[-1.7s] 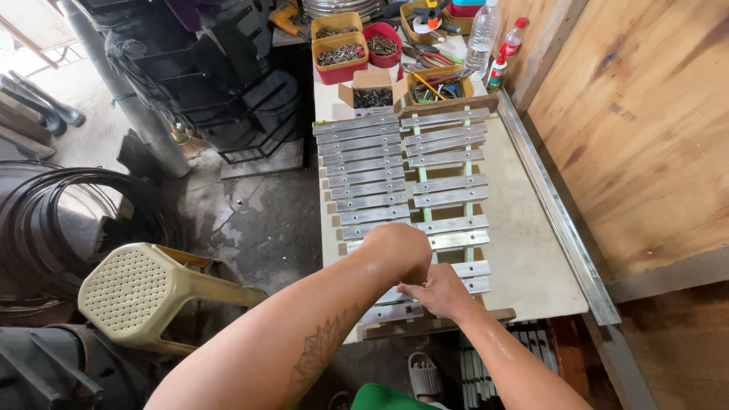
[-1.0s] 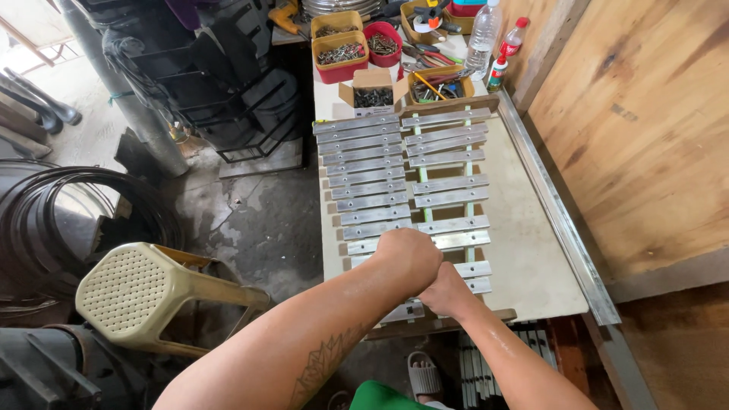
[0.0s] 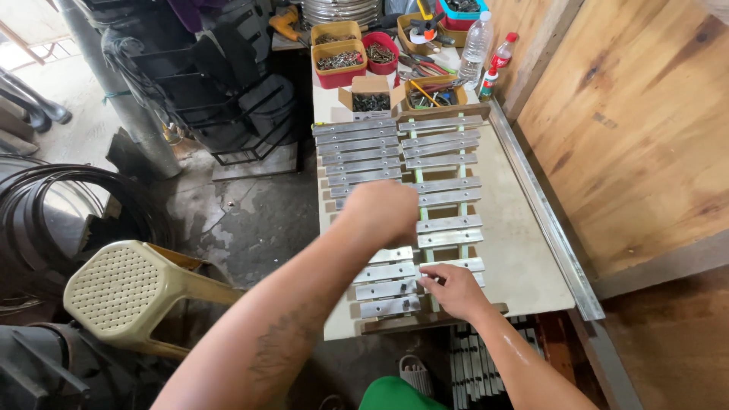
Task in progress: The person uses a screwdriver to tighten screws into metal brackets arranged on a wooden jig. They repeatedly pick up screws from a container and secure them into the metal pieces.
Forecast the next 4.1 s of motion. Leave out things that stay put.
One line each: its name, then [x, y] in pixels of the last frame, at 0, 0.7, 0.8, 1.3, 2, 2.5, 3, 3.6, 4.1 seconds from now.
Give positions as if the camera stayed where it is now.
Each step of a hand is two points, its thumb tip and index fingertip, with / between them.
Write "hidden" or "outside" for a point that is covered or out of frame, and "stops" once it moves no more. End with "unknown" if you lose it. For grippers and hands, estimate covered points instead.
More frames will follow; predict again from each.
red-handled screwdriver: hidden [251, 342] [251, 367] [263, 365] [328, 300] [337, 300] [347, 302] stops
left hand: [402, 227]/[398, 224] [257, 369]/[262, 371] [252, 396]/[257, 399] [270, 377]/[265, 395] [342, 308]/[335, 327] [357, 316]/[355, 317] [362, 318]/[362, 322] stops
right hand: [423, 280]/[421, 273] [422, 292]/[405, 287] [422, 292]/[405, 286] [433, 284]/[427, 279] [459, 294]/[462, 302] [432, 332]/[426, 304] stops

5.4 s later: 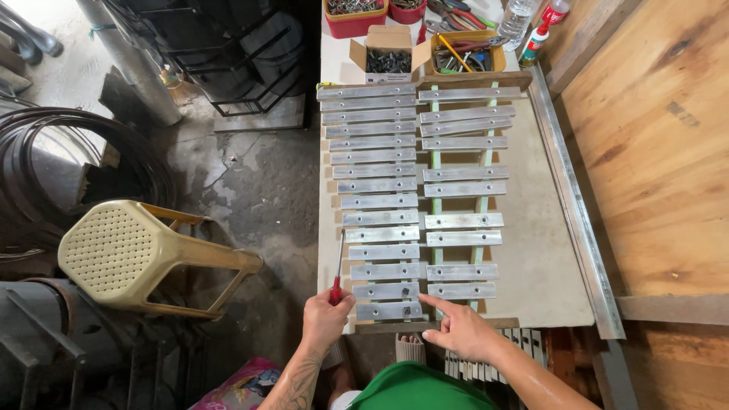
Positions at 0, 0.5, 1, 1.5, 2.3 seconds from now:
right hand: [424, 335]/[420, 294] [425, 336]/[420, 294] [427, 334]/[420, 294] [427, 334]/[421, 294] [432, 318]/[430, 279]

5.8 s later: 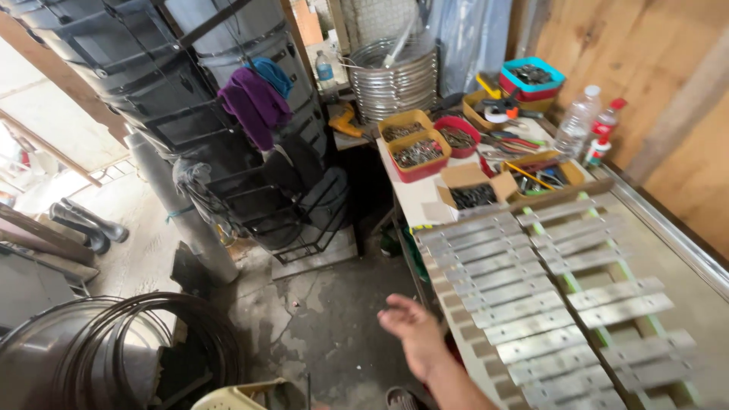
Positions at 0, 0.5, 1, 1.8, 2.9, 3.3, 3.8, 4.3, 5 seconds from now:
screw with black rubber spacer: hidden outside outside outside outside outside [668, 387] outside outside
right hand: [384, 321]/[390, 301] outside outside outside outside/[653, 407] outside/[654, 408] [669, 403]/[659, 383] outside outside

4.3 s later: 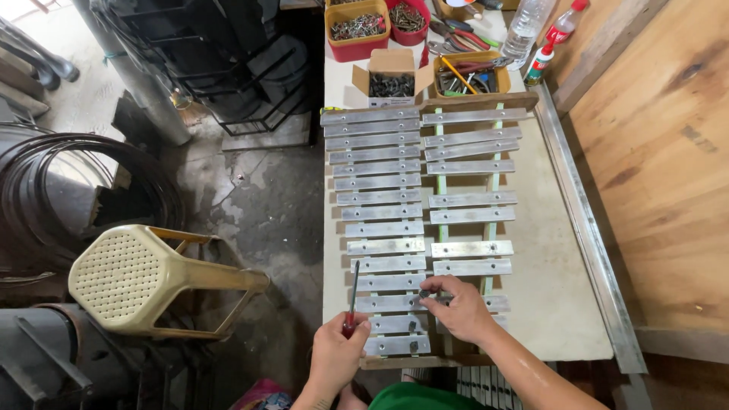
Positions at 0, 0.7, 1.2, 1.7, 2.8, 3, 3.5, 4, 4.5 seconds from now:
red-handled screwdriver: [351, 309] [368, 298] [368, 298] [366, 298] [380, 311] [381, 312] [396, 307] hidden hidden
left hand: [366, 323]/[369, 325] [375, 313]/[376, 312] [374, 313]/[376, 313] [373, 313]/[374, 313] [357, 329]/[356, 327] [358, 332]/[355, 330] [383, 314]/[386, 313] [405, 302]/[404, 304] [401, 309]/[407, 309]
right hand: [423, 300]/[421, 288] [416, 301]/[411, 292] [415, 304]/[412, 288] [416, 304]/[412, 290] [413, 309]/[410, 288] [412, 309]/[410, 289] [412, 309]/[407, 291] [420, 308]/[410, 294] [421, 304]/[422, 309]

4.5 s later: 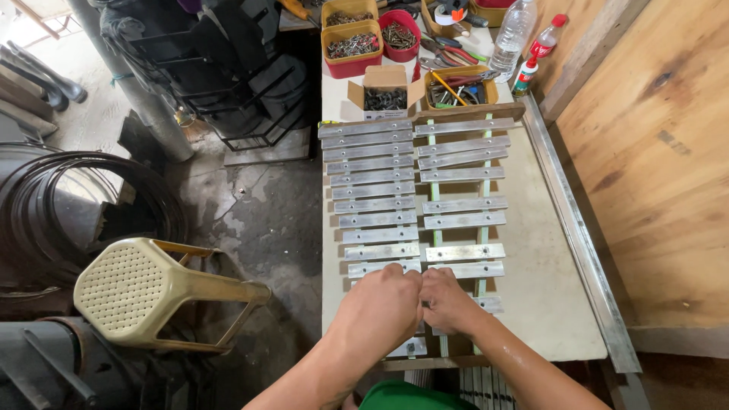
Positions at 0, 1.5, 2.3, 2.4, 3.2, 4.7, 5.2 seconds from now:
left hand: [394, 308]/[400, 308] [415, 301]/[405, 288] [421, 296]/[403, 285] [417, 293]/[403, 284] [415, 296]/[413, 286] [432, 300]/[410, 283] [419, 290]/[410, 278]

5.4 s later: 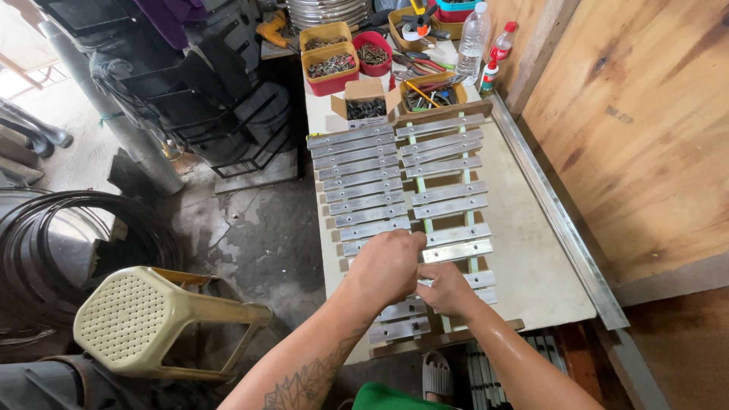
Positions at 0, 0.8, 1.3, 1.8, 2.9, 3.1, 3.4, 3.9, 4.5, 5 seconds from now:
left hand: [413, 267]/[413, 256] [433, 258]/[400, 255] [405, 264]/[415, 259] [432, 254]/[401, 252] [408, 268]/[411, 259] [410, 268]/[421, 254] [430, 261]/[407, 249] [411, 263]/[400, 269] [407, 270]/[408, 268] [423, 269]/[417, 255]

